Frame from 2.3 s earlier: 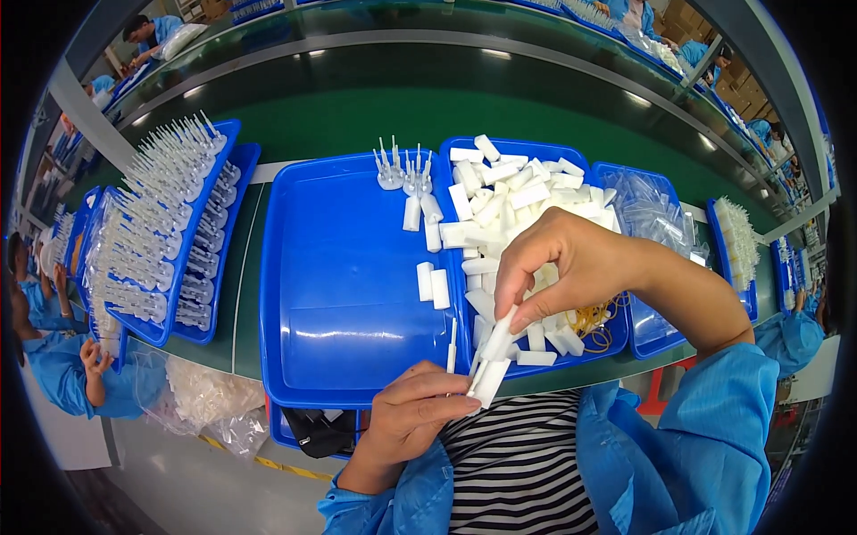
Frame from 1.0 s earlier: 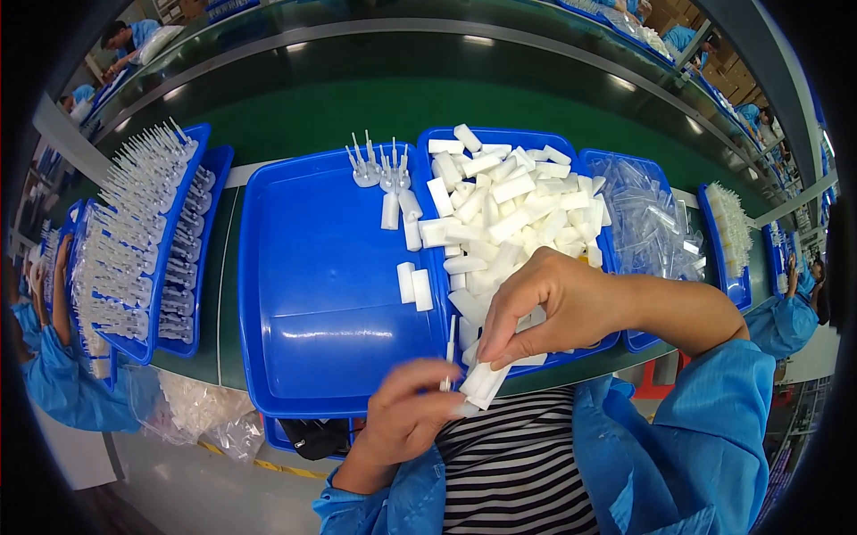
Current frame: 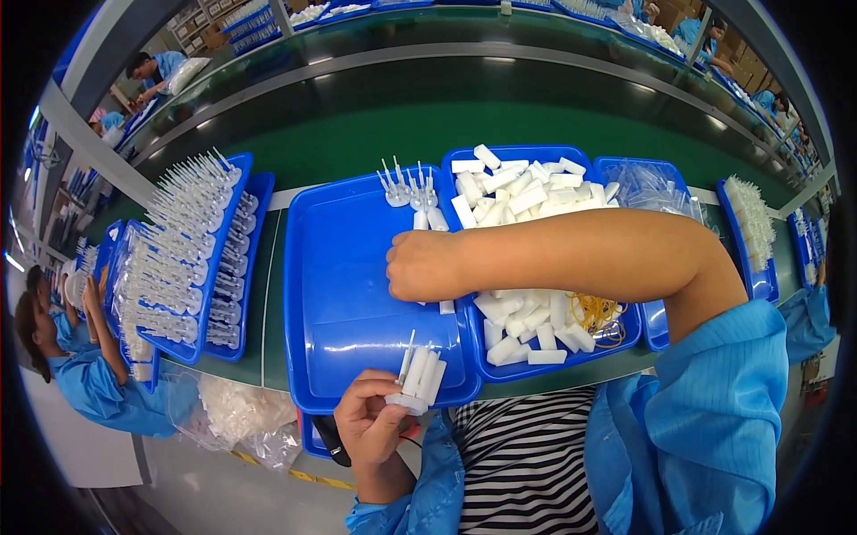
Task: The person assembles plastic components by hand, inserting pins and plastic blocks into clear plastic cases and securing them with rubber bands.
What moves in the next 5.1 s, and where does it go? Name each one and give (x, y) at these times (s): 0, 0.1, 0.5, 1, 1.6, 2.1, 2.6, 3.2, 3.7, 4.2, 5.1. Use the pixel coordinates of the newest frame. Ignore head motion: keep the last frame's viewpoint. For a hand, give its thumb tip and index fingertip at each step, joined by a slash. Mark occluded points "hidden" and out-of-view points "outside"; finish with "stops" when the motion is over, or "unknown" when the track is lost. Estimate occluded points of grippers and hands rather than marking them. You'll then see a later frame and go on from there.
translucent plastic pin holder: (415, 384) (413, 380) (435, 376) (455, 380) (465, 379) (474, 381) (479, 392) (383, 372) (421, 372) (434, 369) (462, 392)
white foam block: (423, 296) (422, 296) (433, 305) (457, 306) (468, 321) (488, 329) (486, 386) hidden hidden hidden hidden
white foam block: (446, 306) (446, 306) (446, 306) (446, 306) (446, 306) (446, 306) (446, 306) (446, 306) (411, 292) (421, 305) (470, 371)
left hand: (404, 409)/(394, 388) (404, 402)/(395, 384) (426, 399)/(417, 385) (448, 404)/(442, 390) (458, 402)/(454, 386) (468, 407)/(471, 394) (479, 410)/(465, 388) (398, 394)/(375, 386) (434, 397)/(421, 388) (449, 400)/(441, 387) (470, 408)/(446, 392)
right hand: (422, 290)/(422, 287) (419, 287)/(414, 283) (447, 308)/(435, 289) (476, 305)/(462, 287) (483, 311)/(474, 301) (498, 323)/(489, 314) (499, 375)/(488, 369) (432, 307)/(412, 299) (409, 296)/(391, 277) (415, 299)/(398, 296) (468, 370)/(458, 366)

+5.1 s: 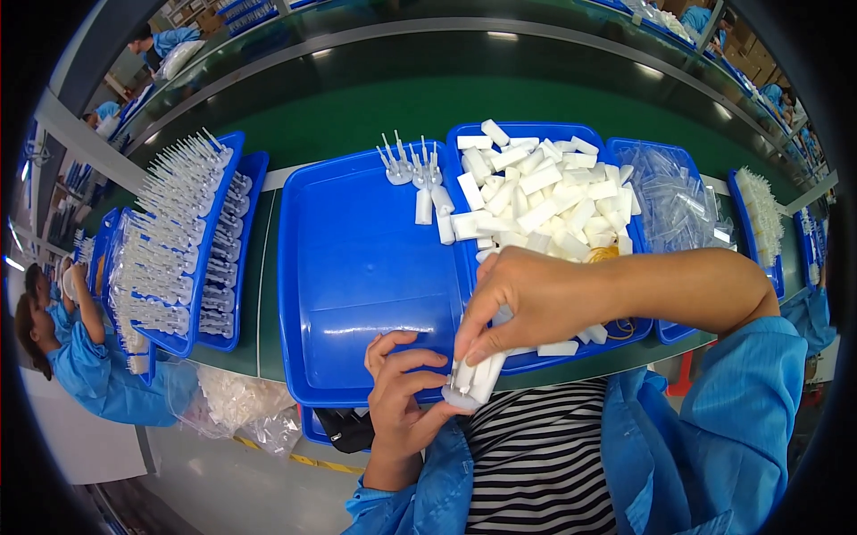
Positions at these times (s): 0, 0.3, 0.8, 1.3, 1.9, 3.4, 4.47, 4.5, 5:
translucent plastic pin holder: (467, 385) (470, 390) (414, 361) (393, 350) (498, 351) (652, 366) (647, 374) (647, 374) (657, 356)
white foam block: (423, 206) (423, 206) hidden hidden (505, 256) (690, 345) hidden hidden hidden
left hand: (476, 403)/(451, 384) (476, 411)/(456, 390) (425, 386)/(396, 375) (397, 379)/(375, 362) (495, 388)/(497, 377) (640, 389)/(651, 375) (654, 388)/(639, 336) (655, 388)/(639, 337) (638, 381)/(646, 344)
right hand: (475, 364)/(464, 358) (470, 382)/(457, 374) (425, 225)/(420, 221) (423, 226)/(417, 223) (484, 262)/(446, 237) (676, 355)/(671, 336) (629, 399)/(671, 329) (631, 401)/(673, 333) (652, 387)/(684, 333)

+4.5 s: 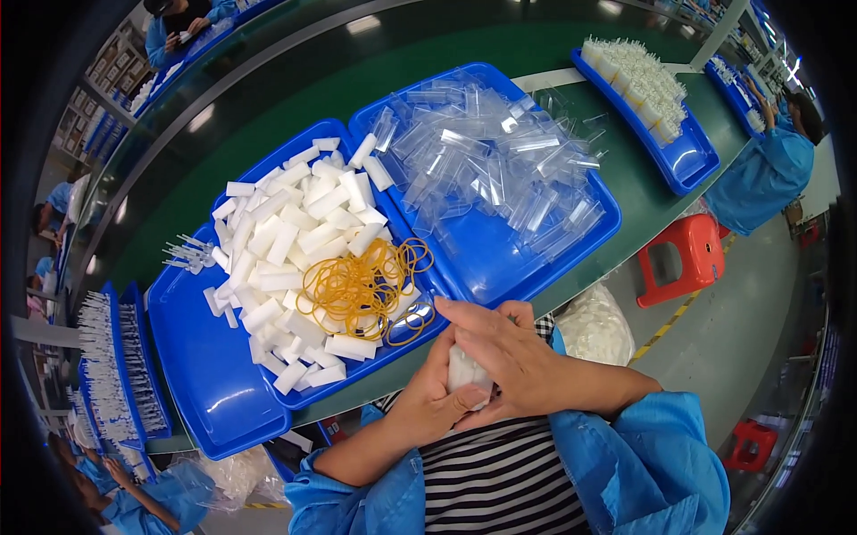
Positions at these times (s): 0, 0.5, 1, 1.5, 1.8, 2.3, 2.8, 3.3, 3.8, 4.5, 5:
translucent plastic pin holder: (469, 374) (473, 350) (480, 365) (478, 367) (471, 364) (437, 363) (412, 365) (424, 359) (435, 351) (430, 350) (428, 348)
clear plastic sleeve: hidden hidden hidden hidden hidden hidden hidden (475, 262) (522, 294) (481, 337) (485, 322)
left hand: (490, 389)/(472, 319) (473, 380)/(457, 338) (469, 378)/(476, 347) (469, 374)/(481, 354) (475, 375)/(480, 344) (455, 373)/(443, 338) (419, 367)/(403, 348) (438, 367)/(417, 342) (444, 359)/(439, 335) stops
right hand: (462, 408)/(452, 330) (478, 390)/(477, 323) (511, 377)/(486, 355) (520, 379)/(495, 364) (508, 365)/(493, 353) (468, 356)/(455, 350) (444, 228)/(430, 220) (482, 273)/(484, 264) (506, 314)/(501, 290) (489, 343)/(476, 320) (489, 331)/(472, 309)

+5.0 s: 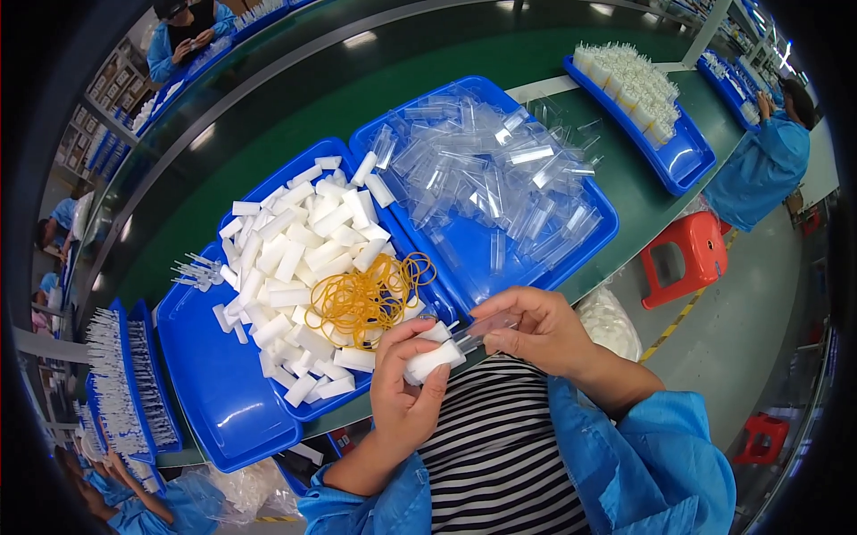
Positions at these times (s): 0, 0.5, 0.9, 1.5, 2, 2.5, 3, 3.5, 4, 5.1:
clear plastic sleeve: (485, 330) (481, 334) (476, 335) (479, 330) (477, 339) (474, 335) (472, 333) (475, 337) (466, 341) (457, 378)
left hand: (447, 366)/(437, 347) (447, 365)/(436, 347) (443, 363)/(432, 346) (445, 365)/(435, 345) (447, 370)/(435, 349) (445, 358)/(435, 345) (434, 352)/(424, 338) (440, 352)/(432, 336) (441, 353)/(432, 339) (455, 399)/(418, 332)
right hand: (488, 339)/(472, 318) (483, 323)/(470, 325) (485, 331)/(468, 321) (482, 333)/(466, 326) (488, 341)/(470, 329) (484, 337)/(471, 324) (477, 337)/(470, 319) (483, 336)/(476, 317) (482, 339)/(480, 323) (473, 382)/(465, 363)

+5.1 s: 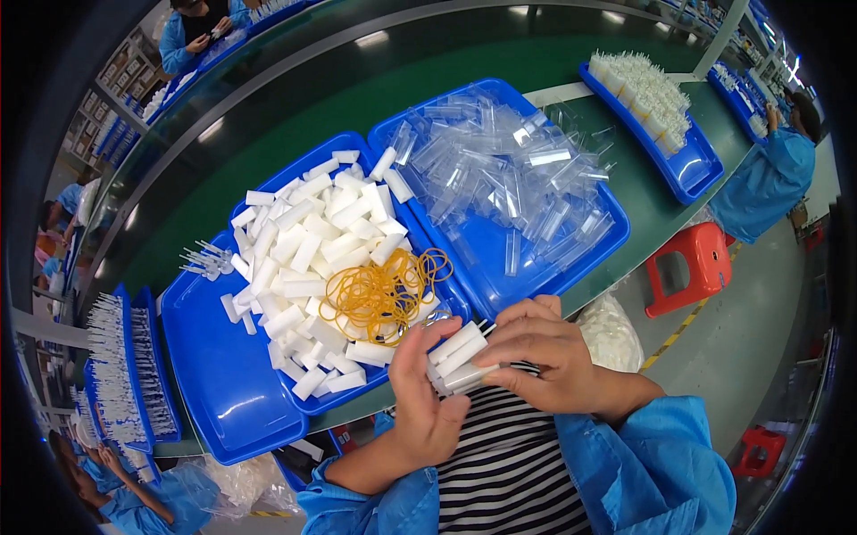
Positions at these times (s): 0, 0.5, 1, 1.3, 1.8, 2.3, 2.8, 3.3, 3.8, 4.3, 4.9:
translucent plastic pin holder: (457, 361) (454, 369) (457, 378) (440, 361) (453, 352) stops
clear plastic sleeve: (470, 376) (475, 384) (469, 398) (461, 376) hidden hidden hidden hidden hidden hidden hidden
clear plastic sleeve: hidden hidden hidden hidden (496, 356) (515, 340) (526, 322) (523, 326) (496, 332) (490, 338) (477, 348)
left hand: (469, 396)/(434, 328) (464, 382)/(460, 351) (457, 391)/(453, 358) (447, 372)/(430, 344) (468, 366)/(454, 335) (465, 357)/(459, 332) (470, 359)/(464, 333) (466, 358)/(459, 336) (468, 360)/(459, 337) (460, 354)/(452, 340) (459, 357)/(451, 343)
right hand: (486, 380)/(480, 360) (486, 398)/(482, 376) (518, 272)/(508, 261) (507, 281)/(499, 267) (495, 379)/(478, 353) (509, 356)/(496, 323) (513, 340)/(504, 296) (514, 324)/(512, 309) (505, 316)/(492, 328) (494, 328)/(480, 326) (493, 337)/(492, 326)

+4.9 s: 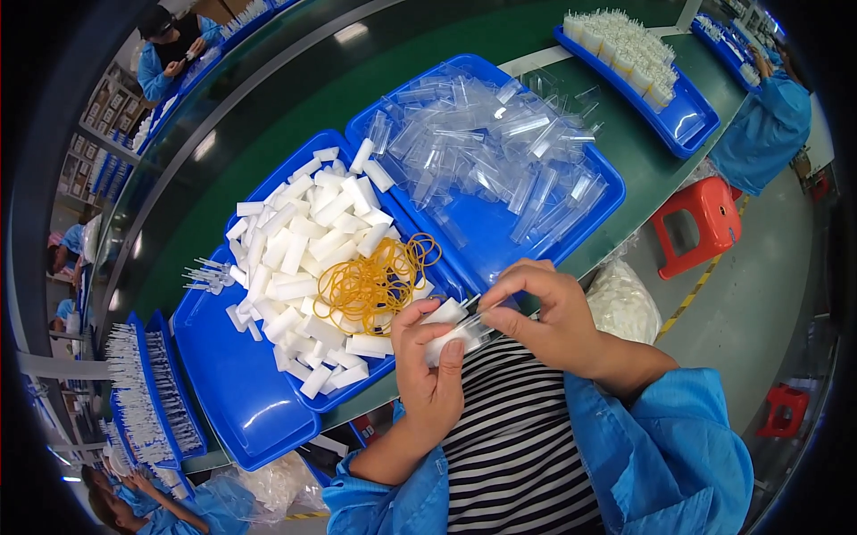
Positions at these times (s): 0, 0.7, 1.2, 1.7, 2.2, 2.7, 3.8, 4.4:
translucent plastic pin holder: (447, 333) (444, 334) (449, 336) (452, 344) (468, 345) (467, 349) (444, 335) (443, 337)
clear plastic sleeve: (473, 329) (472, 332) (476, 336) (470, 350) (474, 358) (489, 365) hidden hidden
left hand: (456, 340)/(447, 327) (452, 342)/(447, 331) (453, 344)/(451, 334) (462, 356)/(437, 318) (481, 374)/(441, 306) (481, 362)/(471, 333) (462, 344)/(453, 321) (459, 344)/(448, 322)
right hand: (488, 317)/(486, 305) (504, 316)/(496, 300) (504, 317)/(499, 310) (505, 335)/(500, 323) (498, 360)/(494, 342) (501, 383)/(497, 366) (509, 326)/(496, 300) (496, 321)/(482, 290)

